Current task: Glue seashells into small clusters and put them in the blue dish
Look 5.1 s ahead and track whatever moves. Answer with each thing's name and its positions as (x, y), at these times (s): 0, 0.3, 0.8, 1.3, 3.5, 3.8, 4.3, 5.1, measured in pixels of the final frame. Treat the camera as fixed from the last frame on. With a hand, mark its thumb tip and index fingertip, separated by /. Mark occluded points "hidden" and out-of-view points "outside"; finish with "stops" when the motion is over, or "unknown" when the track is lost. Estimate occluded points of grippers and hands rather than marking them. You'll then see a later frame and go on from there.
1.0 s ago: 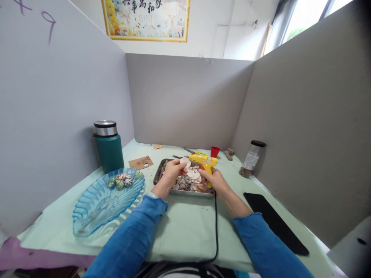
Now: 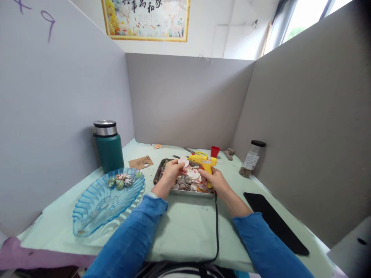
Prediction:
yellow hot glue gun: (206, 162) (206, 162) (205, 162) (206, 162) (214, 161) (214, 160) (206, 162) (207, 163)
left hand: (187, 163)/(185, 163) (189, 165)/(187, 165) (189, 163)/(187, 164) (190, 164)/(188, 166) (200, 185)/(212, 178) (195, 171)/(192, 170) (190, 163)/(186, 167) (188, 160)/(183, 164)
right hand: (198, 169)/(203, 174) (197, 169)/(202, 175) (197, 169)/(201, 175) (197, 170)/(202, 174) (211, 158)/(209, 166) (207, 164)/(206, 166) (200, 169)/(199, 172) (201, 168)/(200, 172)

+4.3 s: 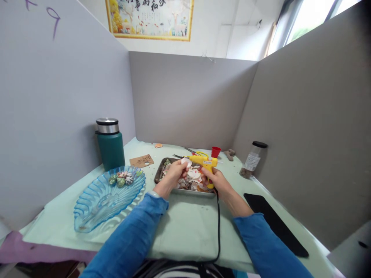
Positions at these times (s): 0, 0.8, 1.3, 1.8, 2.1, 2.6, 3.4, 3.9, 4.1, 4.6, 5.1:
left hand: (191, 163)/(187, 167) (189, 160)/(184, 164) (191, 162)/(188, 166) (187, 160)/(185, 164) (191, 162)/(188, 166) (190, 157)/(190, 164) (190, 160)/(187, 162) (186, 158)/(187, 157) (183, 158)/(185, 156) stops

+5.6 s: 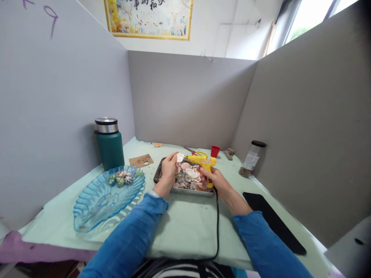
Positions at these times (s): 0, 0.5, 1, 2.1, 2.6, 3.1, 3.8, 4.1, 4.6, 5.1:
yellow hot glue gun: (205, 162) (207, 162) (207, 161) (198, 177) stops
white seashell cluster: (180, 158) (183, 158) (180, 158) (179, 156) (177, 156) (179, 157) (190, 162) stops
left hand: (179, 155)/(179, 152) (182, 157)/(183, 154) (179, 157)/(180, 154) (179, 157)/(179, 154) (177, 159)/(176, 156) (180, 160)/(179, 157) (192, 163)/(190, 166) (193, 163)/(191, 165) (194, 160)/(191, 163) (195, 160)/(191, 163)
right hand: (199, 168)/(203, 174) (201, 167)/(203, 173) (200, 167)/(203, 174) (198, 180)/(205, 178) (185, 176)/(181, 176) (199, 157)/(199, 159) (194, 160)/(197, 163) stops

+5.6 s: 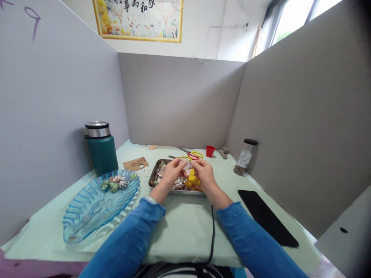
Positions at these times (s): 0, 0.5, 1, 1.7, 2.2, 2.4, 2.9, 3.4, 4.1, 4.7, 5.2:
yellow hot glue gun: (192, 181) (192, 181) (192, 178) (210, 152) (195, 161) (193, 163) (190, 166) (188, 169) stops
white seashell cluster: (185, 164) (185, 164) (179, 164) (177, 163) stops
left hand: (189, 161)/(186, 163) (188, 160)/(186, 164) (182, 157)/(180, 163) (179, 156)/(177, 162) (180, 156)/(181, 163) stops
right hand: (191, 161)/(194, 164) (190, 161)/(190, 163) (195, 183)/(198, 179) (202, 159)/(201, 158) (191, 170)/(190, 167) (191, 171)/(190, 168) (193, 176)/(189, 170) (193, 179)/(187, 173) stops

